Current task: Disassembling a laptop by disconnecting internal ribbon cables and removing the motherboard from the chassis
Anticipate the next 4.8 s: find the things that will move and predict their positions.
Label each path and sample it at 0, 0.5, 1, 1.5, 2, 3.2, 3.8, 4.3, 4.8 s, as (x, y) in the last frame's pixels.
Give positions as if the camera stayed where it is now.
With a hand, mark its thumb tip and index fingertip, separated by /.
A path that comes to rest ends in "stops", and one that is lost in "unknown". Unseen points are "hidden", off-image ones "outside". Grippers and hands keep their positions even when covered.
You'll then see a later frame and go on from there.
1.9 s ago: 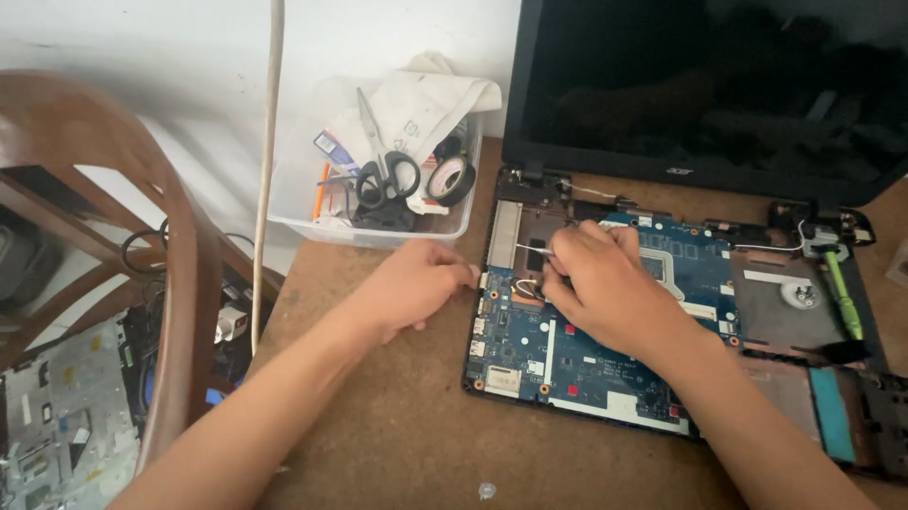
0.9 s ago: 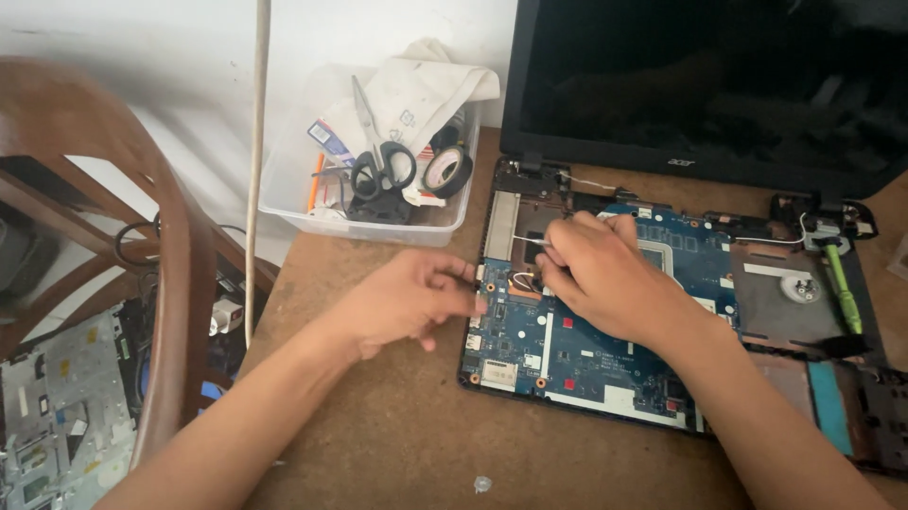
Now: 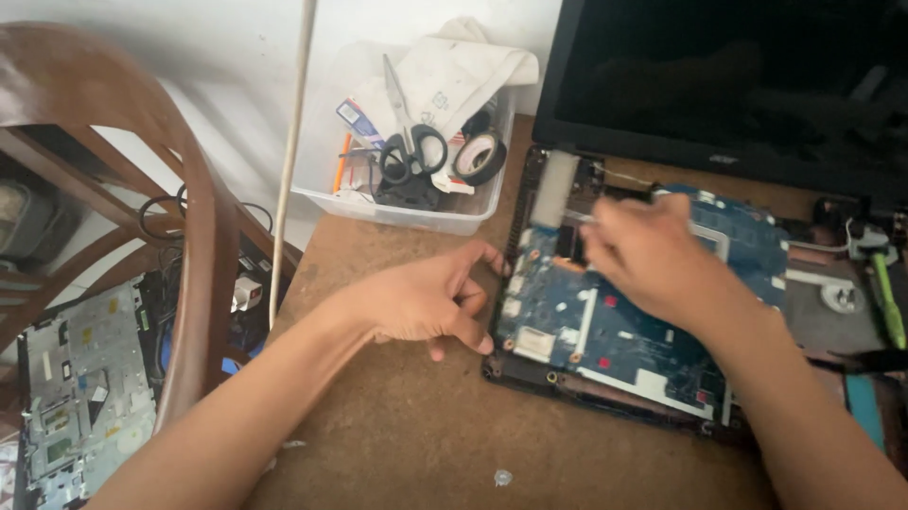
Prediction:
thin metal pry tool: (579, 217) (573, 221) (716, 255) (834, 337) (836, 364) (829, 362) (833, 366) stops
left hand: (491, 354)/(502, 282) (496, 359)/(485, 258) (495, 345)/(526, 309) (496, 344)/(512, 302) (497, 344)/(512, 308) (494, 346)/(492, 296) (496, 320)/(526, 265) (513, 313)/(521, 274) (513, 325)/(519, 274)
right hand: (584, 248)/(615, 258) (576, 247)/(612, 255) (685, 291)/(711, 302) (751, 380)/(812, 404) (746, 423)/(795, 422) (733, 432)/(788, 419) (731, 434)/(820, 423) (733, 438)/(820, 429) (736, 437)/(831, 427)

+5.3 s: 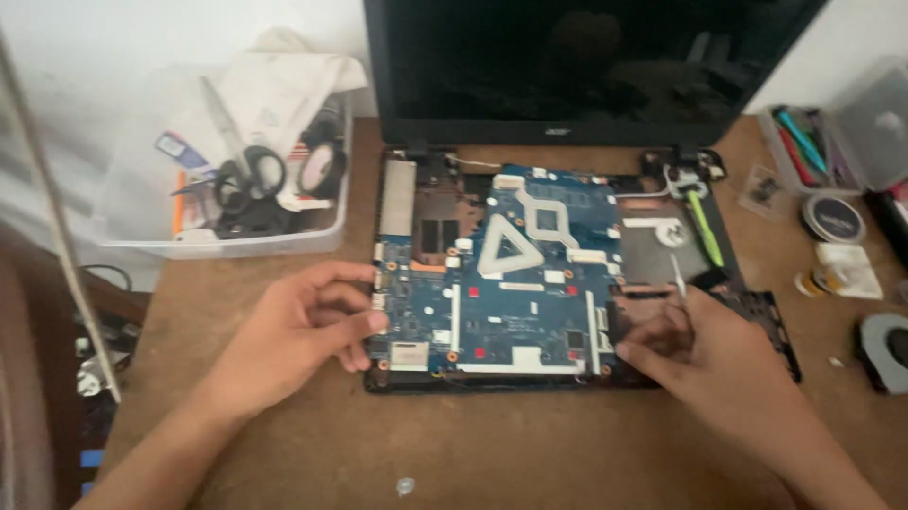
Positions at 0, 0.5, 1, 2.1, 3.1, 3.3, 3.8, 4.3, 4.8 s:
blue laptop motherboard: (499, 283) (500, 285) (495, 277) (512, 308) (505, 300) (508, 299) (527, 281) (543, 241) (516, 281)
thin metal pry tool: (680, 280) (688, 261) (692, 262) (711, 260) (720, 268) (715, 268) (755, 251) (800, 193) (720, 272)
left hand: (384, 323)/(383, 280) (376, 318)/(381, 275) (380, 305)/(375, 252) (395, 349)/(388, 316) (357, 368)/(381, 297) (355, 379)/(388, 317) (376, 356)/(395, 322) (363, 281)/(386, 253) (359, 329)/(397, 314)
right hand: (627, 352)/(664, 349) (621, 313)/(660, 318) (622, 312)/(686, 308) (636, 325)/(699, 309) (651, 320)/(710, 298) (651, 312)/(706, 293) (694, 310)/(751, 285) (703, 268)/(768, 245) (652, 342)/(707, 312)

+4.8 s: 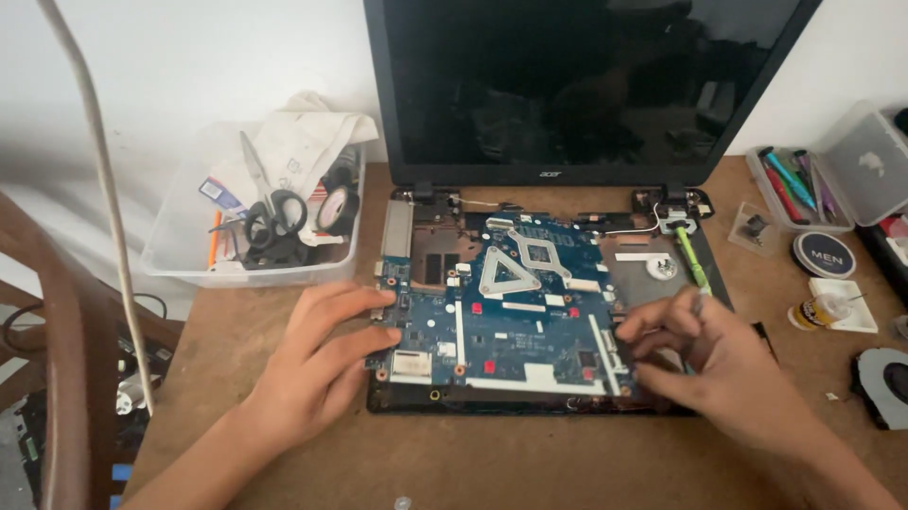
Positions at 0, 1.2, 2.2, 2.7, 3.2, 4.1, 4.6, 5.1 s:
blue laptop motherboard: (504, 309) (695, 275) (785, 290) (786, 291) (788, 291) (654, 239) (623, 245) (607, 312)
thin metal pry tool: (698, 303) (795, 394) hidden hidden outside (767, 274) outside outside
small black block: hidden hidden hidden hidden hidden (703, 312) outside (901, 337)
left hand: (360, 348)/(393, 335) (625, 185)/(591, 132) (668, 184)/(698, 171) (603, 184)/(637, 178) (667, 357)/(634, 287) (607, 359)/(613, 277) (576, 352)/(592, 282) (545, 321)/(568, 285)
right hand: (639, 370)/(687, 340) (671, 370)/(759, 434) outside unknown

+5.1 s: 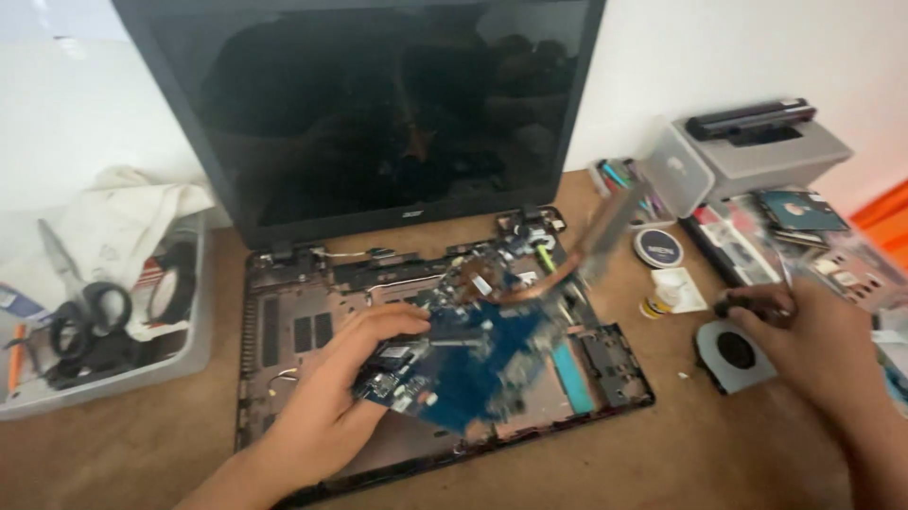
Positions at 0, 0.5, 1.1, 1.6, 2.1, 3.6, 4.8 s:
blue laptop motherboard: (475, 340) (455, 380) (396, 382) (381, 382) (380, 392) stops
thin metal pry tool: (785, 276) (703, 312) (596, 359) (562, 389) (516, 288) (638, 183) (515, 308)
left hand: (404, 368)/(424, 325) (363, 353)/(392, 324) (344, 359)/(363, 323) (254, 344)/(339, 309) (283, 332)/(330, 294) (417, 272)/(425, 258) (453, 243)/(481, 229)
right hand: (735, 313)/(746, 309) (767, 319)/(769, 300) (553, 422)/(600, 401) (523, 448)/(570, 440) (514, 299)/(510, 285) (650, 211)/(669, 201) (533, 267)/(517, 250)

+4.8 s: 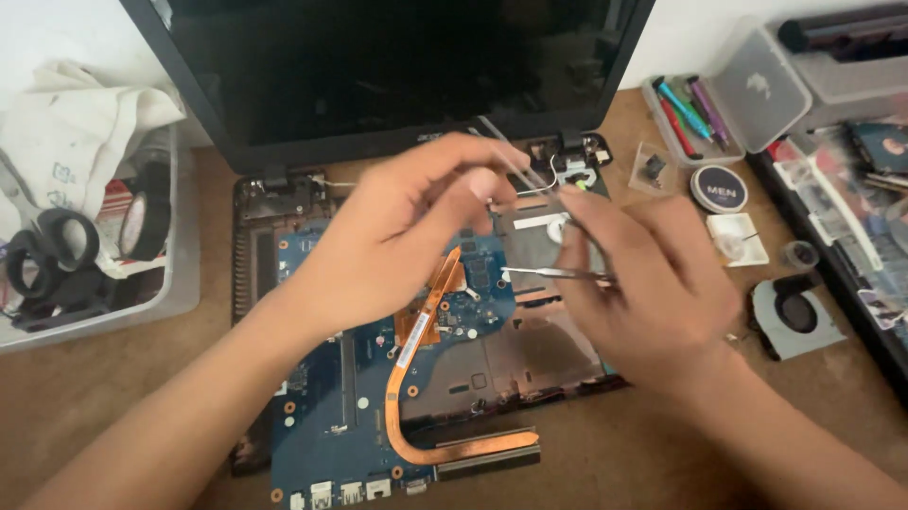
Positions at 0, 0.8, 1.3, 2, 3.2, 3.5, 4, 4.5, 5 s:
thin metal pry tool: (560, 273) (485, 326) (642, 175) (560, 248) (611, 238) (653, 221) (665, 220) (689, 223) (755, 150)
green screwdriver: (583, 187) (583, 187) (583, 187) (583, 187) (565, 154) (620, 156) (634, 159) (650, 183) (679, 109)
metal tweezers: (511, 159) (459, 188) (449, 147) (468, 186) stops
small white cap holding screws: (560, 229) (560, 229) (560, 229) (560, 229) (568, 221) (622, 214) (643, 218) stops
left hand: (488, 189)/(525, 170) (445, 188)/(502, 209) (430, 164)/(446, 157) (446, 179)/(463, 175) (441, 172)/(462, 171) (440, 178)/(459, 174) stops
right hand: (588, 222)/(570, 199) (509, 248)/(497, 227) (650, 141)/(592, 180) (516, 233)/(513, 228) (573, 241)/(576, 217) (629, 233)/(629, 210) (649, 237)/(637, 212) (677, 230)/(681, 221) (692, 165)/(702, 165)

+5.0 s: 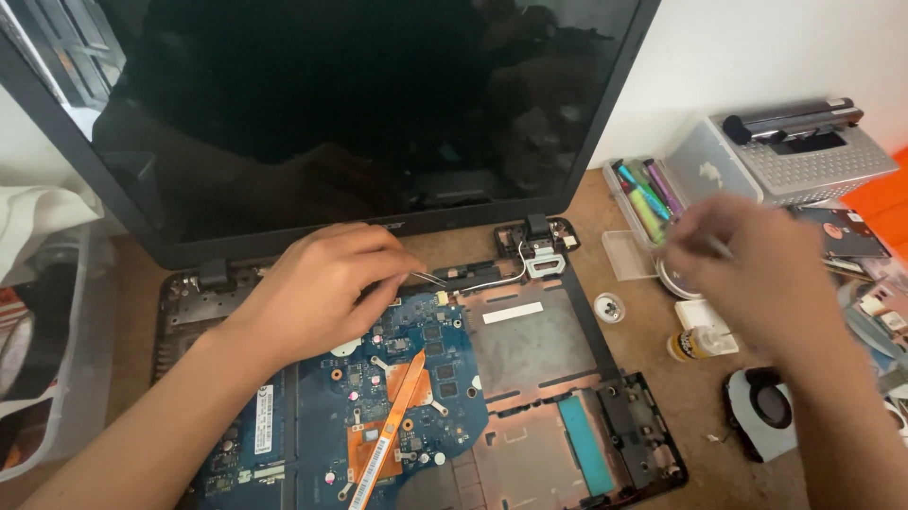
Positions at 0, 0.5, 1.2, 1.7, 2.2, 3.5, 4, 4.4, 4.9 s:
thin metal pry tool: (718, 246) (746, 234) (841, 267) (798, 241) (754, 220) hidden (836, 388) (840, 381) (845, 369)
green screwdriver: (647, 217) (663, 215) (715, 267) (706, 245) (675, 199) (687, 211) stops
metal tweezers: (428, 278) (422, 271) (682, 237) (657, 222) (639, 228) (320, 305) (311, 307) (295, 286) (291, 286)
small black block: (763, 375) (763, 375) (763, 375) (763, 375) (763, 375) hidden (767, 377) (790, 341) (755, 330)
left hand: (400, 279)/(423, 269) (399, 272)/(418, 262) (725, 259)/(716, 271) (685, 237)/(671, 247) (646, 245)/(625, 247) (344, 315)/(348, 298) (338, 315)/(341, 300) (317, 298)/(327, 283) (310, 299)/(321, 284)
right hand: (658, 257)/(668, 257) (688, 255)/(703, 245) (752, 313)/(786, 286) (750, 276)/(781, 263) (705, 220)/(729, 225) (648, 324)/(640, 315) (782, 392)/(808, 380) (791, 358)/(837, 373) (757, 345)/(805, 351)

